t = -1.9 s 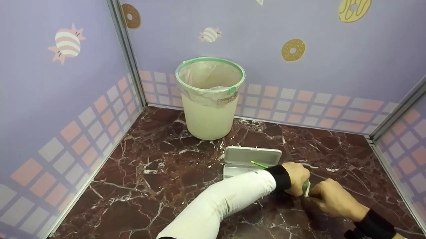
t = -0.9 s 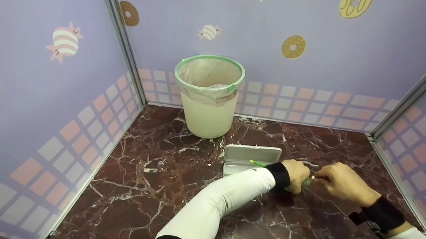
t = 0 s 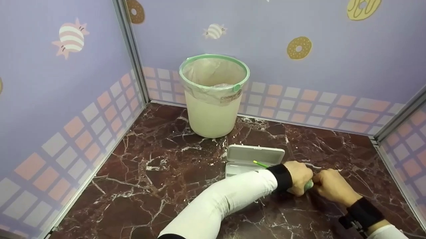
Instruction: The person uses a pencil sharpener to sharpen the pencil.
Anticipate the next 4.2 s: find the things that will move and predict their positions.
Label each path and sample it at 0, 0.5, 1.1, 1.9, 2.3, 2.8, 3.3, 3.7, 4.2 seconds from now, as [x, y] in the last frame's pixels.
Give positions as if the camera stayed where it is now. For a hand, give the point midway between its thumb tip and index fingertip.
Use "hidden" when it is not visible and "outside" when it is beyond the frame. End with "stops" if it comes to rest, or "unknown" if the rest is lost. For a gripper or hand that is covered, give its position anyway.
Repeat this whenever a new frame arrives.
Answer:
right hand: [314, 185] [310, 191] [311, 193] [309, 200] [315, 199] [320, 193] [318, 181] [315, 176] [312, 175]

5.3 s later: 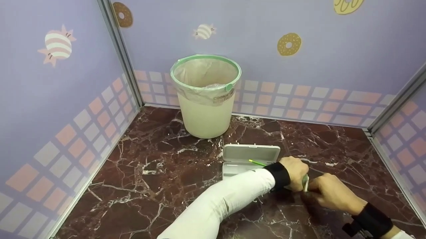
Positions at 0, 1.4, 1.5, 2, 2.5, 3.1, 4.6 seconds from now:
right hand: [309, 193] [312, 178] [313, 176] [313, 169] [310, 172] [308, 182] [316, 184]

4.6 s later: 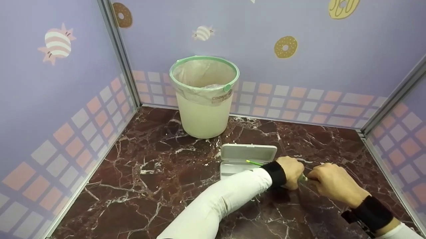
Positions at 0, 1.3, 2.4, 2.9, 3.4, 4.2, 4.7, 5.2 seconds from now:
right hand: [312, 182] [306, 176] [304, 183] [304, 191] [309, 186] [307, 170] stops

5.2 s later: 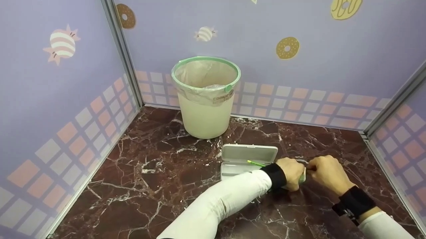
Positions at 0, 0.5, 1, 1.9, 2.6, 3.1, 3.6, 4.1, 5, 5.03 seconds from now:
right hand: [305, 170] [303, 173] [306, 178] [304, 193] [311, 179] [306, 169] [303, 170] [308, 178] [304, 190] [304, 191]

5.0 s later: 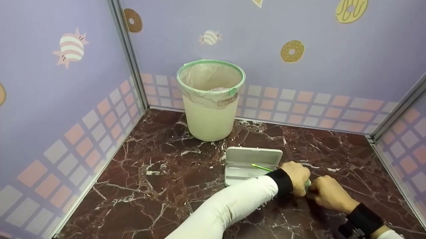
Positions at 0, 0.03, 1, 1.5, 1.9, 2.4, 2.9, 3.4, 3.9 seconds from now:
right hand: [309, 195] [309, 195] [317, 180] [316, 176] [317, 171] [313, 175] [305, 182] [305, 186] [307, 193]

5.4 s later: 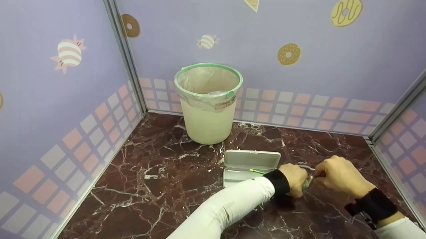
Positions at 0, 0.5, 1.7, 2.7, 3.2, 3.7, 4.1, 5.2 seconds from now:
right hand: [313, 179] [308, 178] [308, 193] [317, 192] [314, 187] [311, 176] [309, 179] [306, 199]

